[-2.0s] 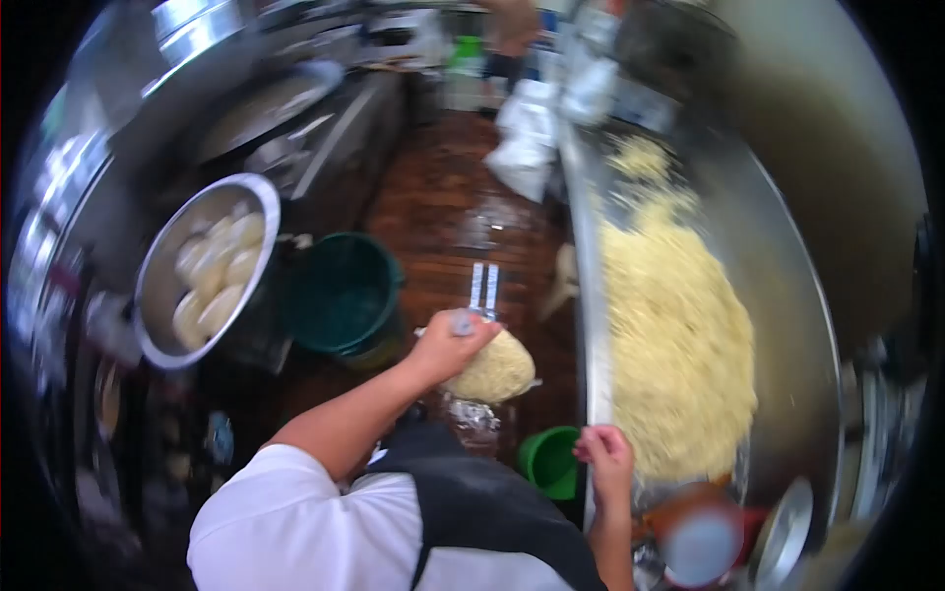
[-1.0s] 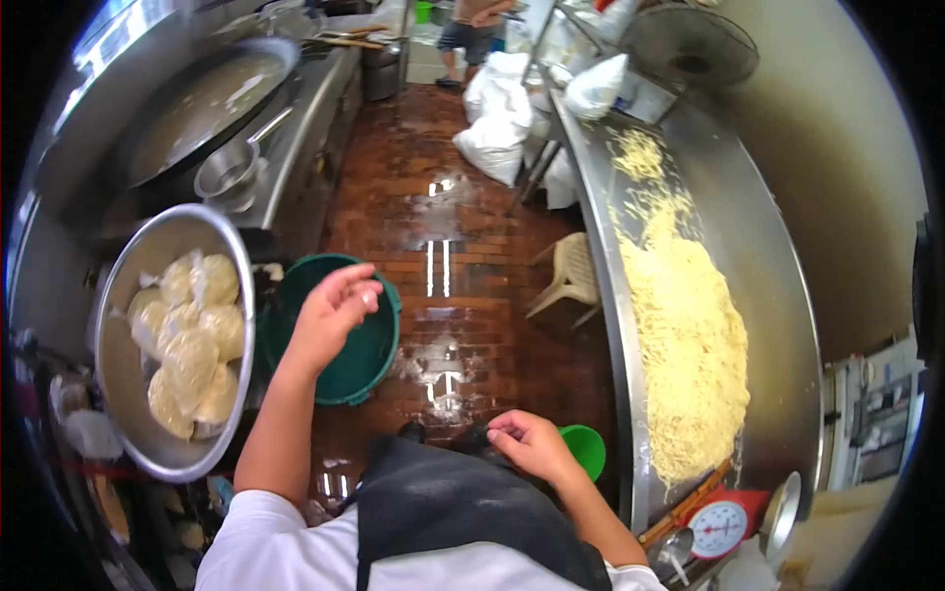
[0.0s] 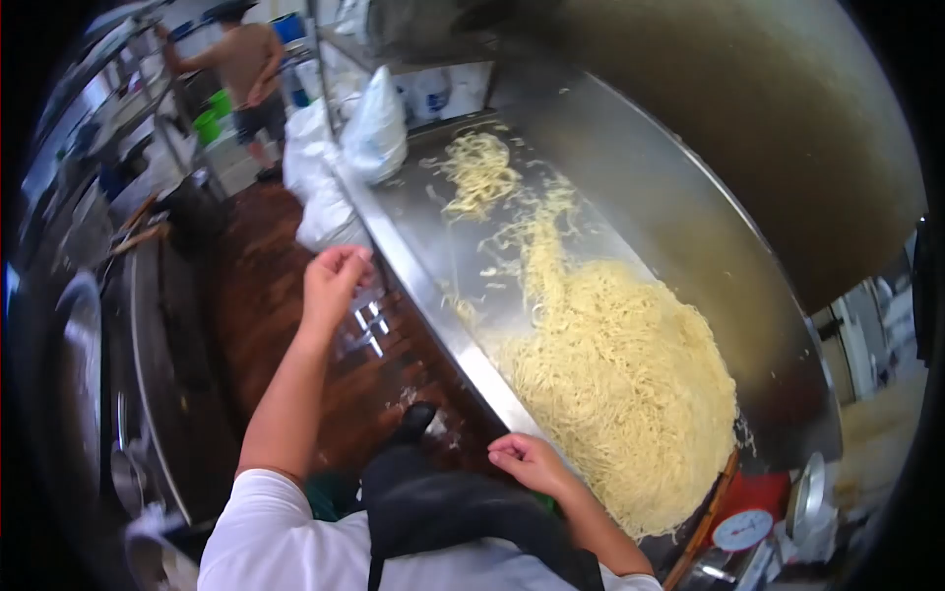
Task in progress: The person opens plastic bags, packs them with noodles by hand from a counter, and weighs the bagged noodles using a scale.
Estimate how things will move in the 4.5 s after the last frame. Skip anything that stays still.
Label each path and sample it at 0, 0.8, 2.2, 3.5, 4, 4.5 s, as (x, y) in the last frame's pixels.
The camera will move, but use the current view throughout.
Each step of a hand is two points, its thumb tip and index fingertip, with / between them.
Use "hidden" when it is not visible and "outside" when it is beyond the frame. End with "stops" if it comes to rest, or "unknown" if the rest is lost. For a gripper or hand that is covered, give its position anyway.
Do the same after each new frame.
whitish bundle of plastic bags: (375, 131) (375, 131) (377, 110) (379, 155) (389, 153) (420, 175)
clear plastic bag with white label: hidden hidden (390, 58) (402, 102) (416, 104) (437, 147)
left hand: (365, 257)/(368, 258) (345, 125)/(337, 128) (353, 29)/(352, 37) (365, 122)/(365, 118) (385, 116)/(384, 119) (412, 149)/(411, 137)
right hand: (492, 460)/(492, 454) (490, 391)/(492, 390) (520, 361)/(523, 361) (437, 85)/(432, 83) (444, 79)/(438, 85) (455, 86)/(447, 95)

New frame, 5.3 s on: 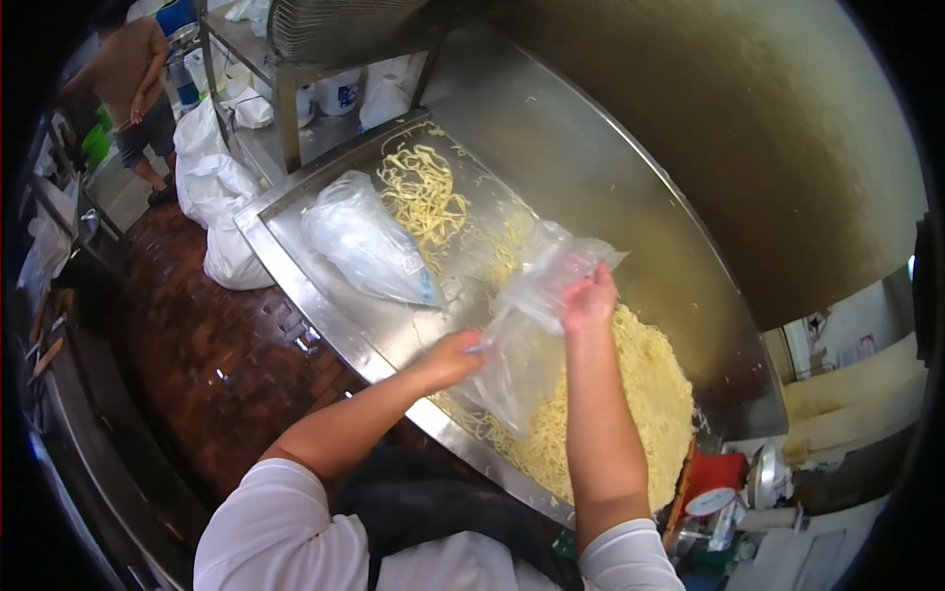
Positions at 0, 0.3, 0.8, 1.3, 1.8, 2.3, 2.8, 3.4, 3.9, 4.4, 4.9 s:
whitish bundle of plastic bags: (366, 239) (366, 239) (366, 239) (366, 239) (366, 239) (366, 239) (366, 239) (366, 239) (366, 239) (366, 239) (399, 252)
clear plastic bag with white label: (509, 362) (506, 387) (466, 420) (486, 425) (466, 442) (464, 445) (450, 436) (477, 426) (486, 458) (503, 464) (573, 481)
clear plastic bag with blue print: (561, 275) (601, 320) (541, 448) (560, 402) (549, 442) (578, 441) (615, 435) (559, 492) (557, 502) (561, 508) (593, 536)
left hand: (482, 366)/(490, 349) (453, 350)/(464, 352) (468, 347)/(483, 349) (452, 391)/(466, 392) (441, 375)/(457, 376) (456, 385)/(462, 386) (450, 370)/(462, 365) (484, 370)/(487, 359) (494, 359)/(498, 332) (412, 288)/(428, 266) (418, 192)/(413, 180)
right hand: (605, 263)/(577, 255) (654, 295)/(634, 282) (575, 372)/(586, 343) (605, 372)/(591, 372) (548, 434)/(549, 416) (582, 418)/(579, 415) (636, 401)/(635, 400) (556, 444)/(542, 429) (544, 454)/(533, 440) (556, 466)/(544, 448) (618, 462)/(608, 446)

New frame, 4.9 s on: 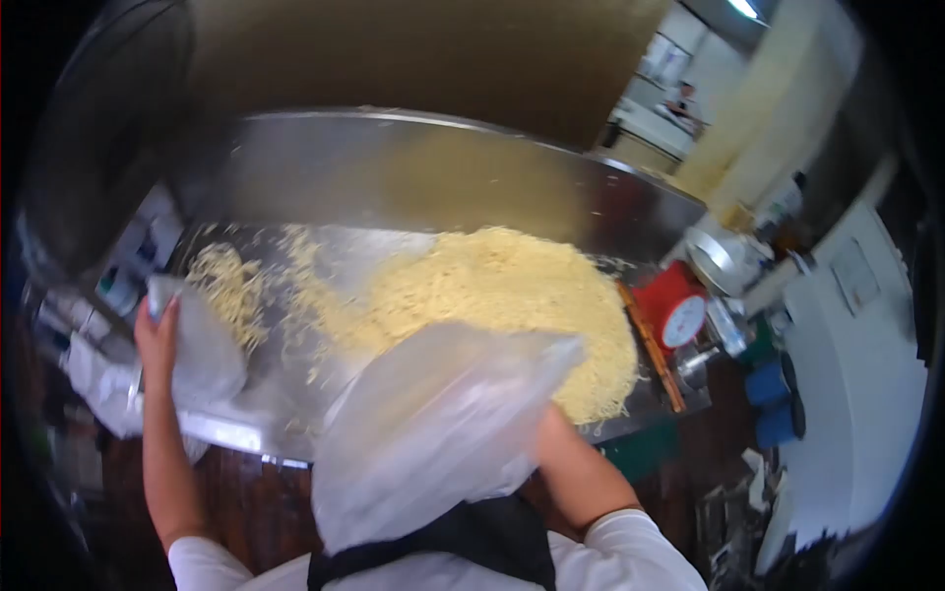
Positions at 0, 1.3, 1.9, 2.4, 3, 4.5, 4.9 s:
whitish bundle of plastic bags: (201, 347) (245, 438) (245, 438) (270, 414) (134, 364) stops
clear plastic bag with white label: (428, 428) (287, 320) (309, 373) (278, 373) (135, 330) hidden hidden
clear plastic bag with blue print: (502, 465) (352, 407) (388, 440) (379, 448) (440, 426) (312, 503) (314, 499)
handful of yellow noodles: hidden hidden hidden hidden hidden (409, 286) (431, 224)
left hand: (170, 301)/(167, 295) (203, 360)/(208, 335) (255, 410)/(252, 392) (276, 355)/(255, 332) (109, 319)/(102, 323) (268, 446)/(261, 442) (268, 445)/(266, 447)
right hand: (459, 383)/(443, 373) (312, 301)/(300, 303) (346, 404)/(349, 398) (338, 403)/(334, 379) (432, 356)/(426, 338) (411, 325)/(398, 284) (435, 207)/(436, 186)

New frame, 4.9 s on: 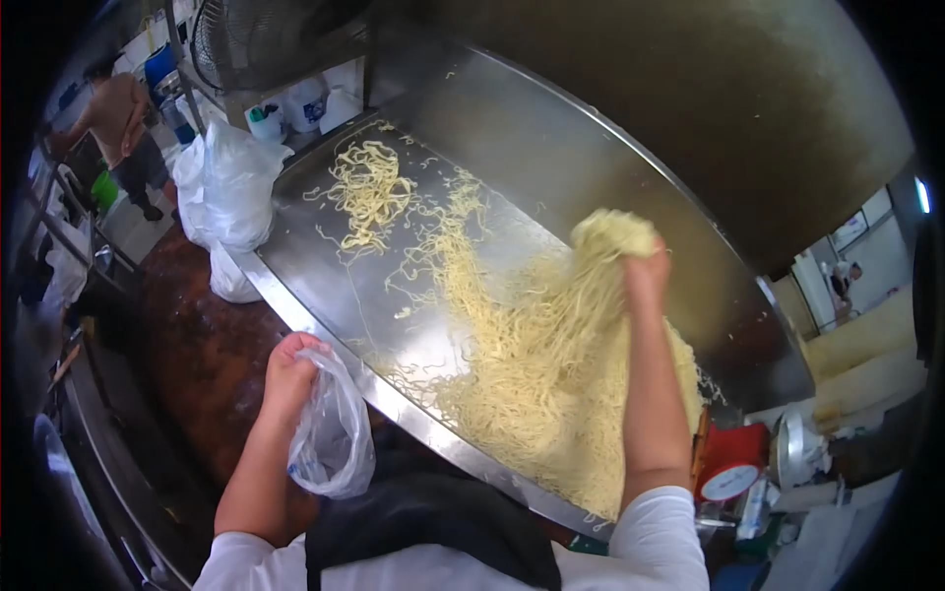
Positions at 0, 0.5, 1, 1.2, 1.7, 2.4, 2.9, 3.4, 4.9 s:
clear plastic bag with blue print: (331, 426) (335, 410) (324, 390) (368, 327) (459, 262) (498, 234) (574, 214) (665, 348) (495, 356)
handful of yellow noodles: (605, 259) (792, 198) (578, 361) (562, 365) (559, 418) (593, 383) (515, 404) (605, 347) (516, 362)
left hand: (325, 352)/(322, 353) (337, 330)/(336, 330) (334, 305)/(335, 300) (384, 237)/(376, 231) (422, 172)/(433, 183) (456, 186)/(478, 198) (515, 151)/(534, 162) (613, 366)/(622, 334) (502, 338)/(497, 314)

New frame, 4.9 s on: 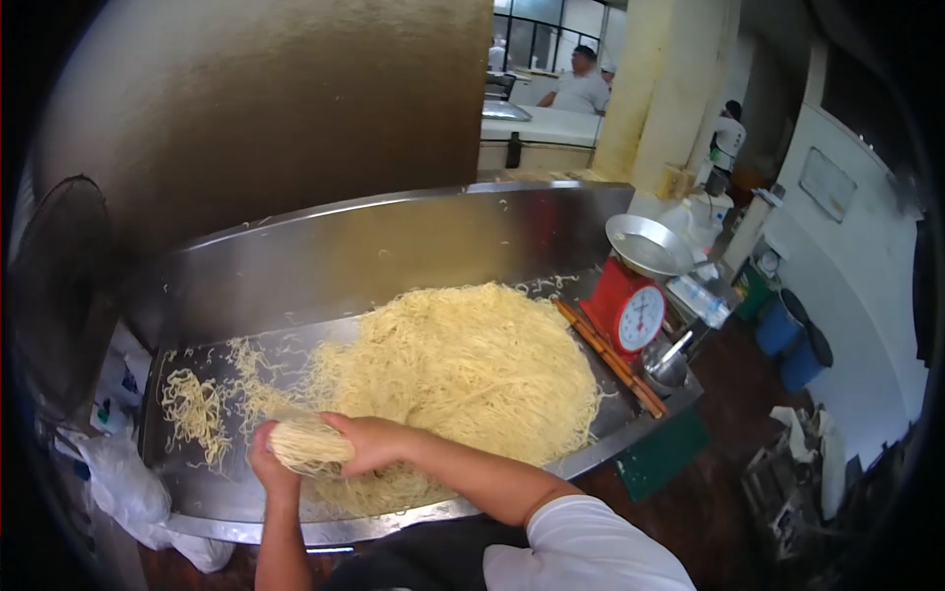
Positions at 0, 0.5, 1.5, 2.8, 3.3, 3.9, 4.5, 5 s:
clear plastic bag with blue print: (303, 451) (259, 421) (99, 285) (134, 299) (232, 406) (272, 451) (269, 487) (289, 496)
handful of yellow noodles: (310, 443) (295, 386) (169, 255) (198, 242) (291, 368) (287, 449) (282, 483) (303, 472)
left hand: (294, 437)/(276, 425) (209, 357)/(197, 341) (110, 83)/(111, 92) (178, 104)/(173, 105) (251, 297)/(247, 268) (341, 435)/(340, 427) (235, 479)/(243, 462) (263, 496)/(256, 494)
right hand: (349, 474)/(326, 419) (443, 402)/(433, 385) (418, 385)/(406, 334) (428, 379)/(424, 323) (310, 330)/(301, 299) (291, 471)/(284, 460) (336, 470)/(337, 459) (395, 418)/(391, 409)

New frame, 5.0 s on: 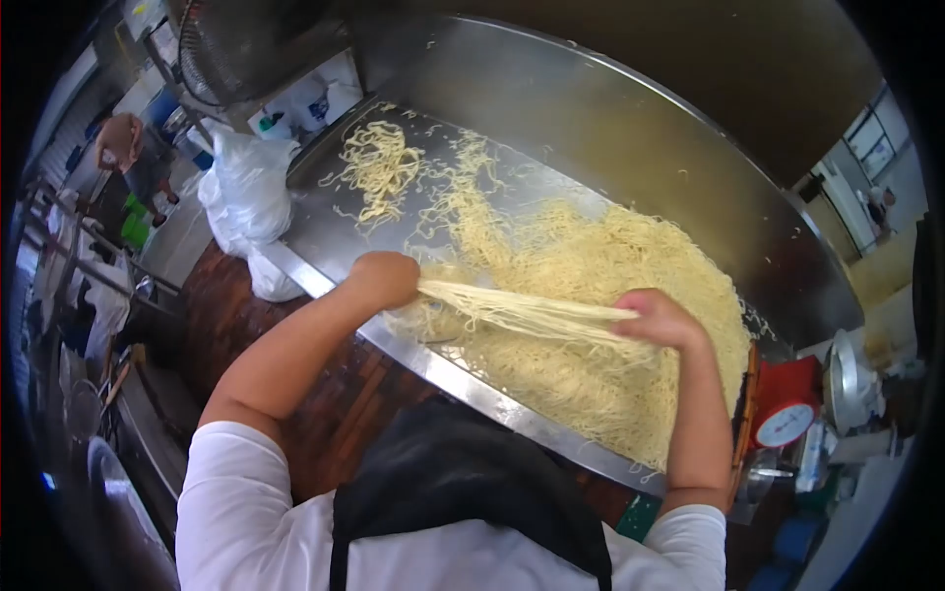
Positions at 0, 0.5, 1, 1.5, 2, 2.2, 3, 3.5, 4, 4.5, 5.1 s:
clear plastic bag with blue print: (436, 313) (431, 304) (419, 300) (441, 323) (431, 293) (433, 299) (433, 314) (434, 313) (430, 306) (481, 352) (709, 589)
handful of yellow noodles: (480, 307) (437, 299) (427, 292) (458, 283) (428, 292) (433, 294) (429, 316) (425, 326) (421, 315) (476, 363) outside
left hand: (409, 295)/(401, 288) (399, 296)/(386, 271) (391, 293)/(388, 267) (467, 297)/(472, 280) (391, 288)/(392, 267) (403, 294)/(420, 256) (421, 263)/(434, 263) (434, 269)/(438, 290) (419, 277)/(435, 266) (426, 330)/(446, 302) (734, 533)/(725, 530)
right hand: (617, 334)/(615, 320) (488, 316)/(515, 268) (470, 308)/(473, 292) (459, 263)/(465, 259) (575, 262)/(589, 267) (477, 287)/(482, 278) (447, 289)/(448, 275) (436, 254)/(435, 246) (469, 303)/(482, 251) (556, 362)/(553, 355) (747, 585)/(752, 581)

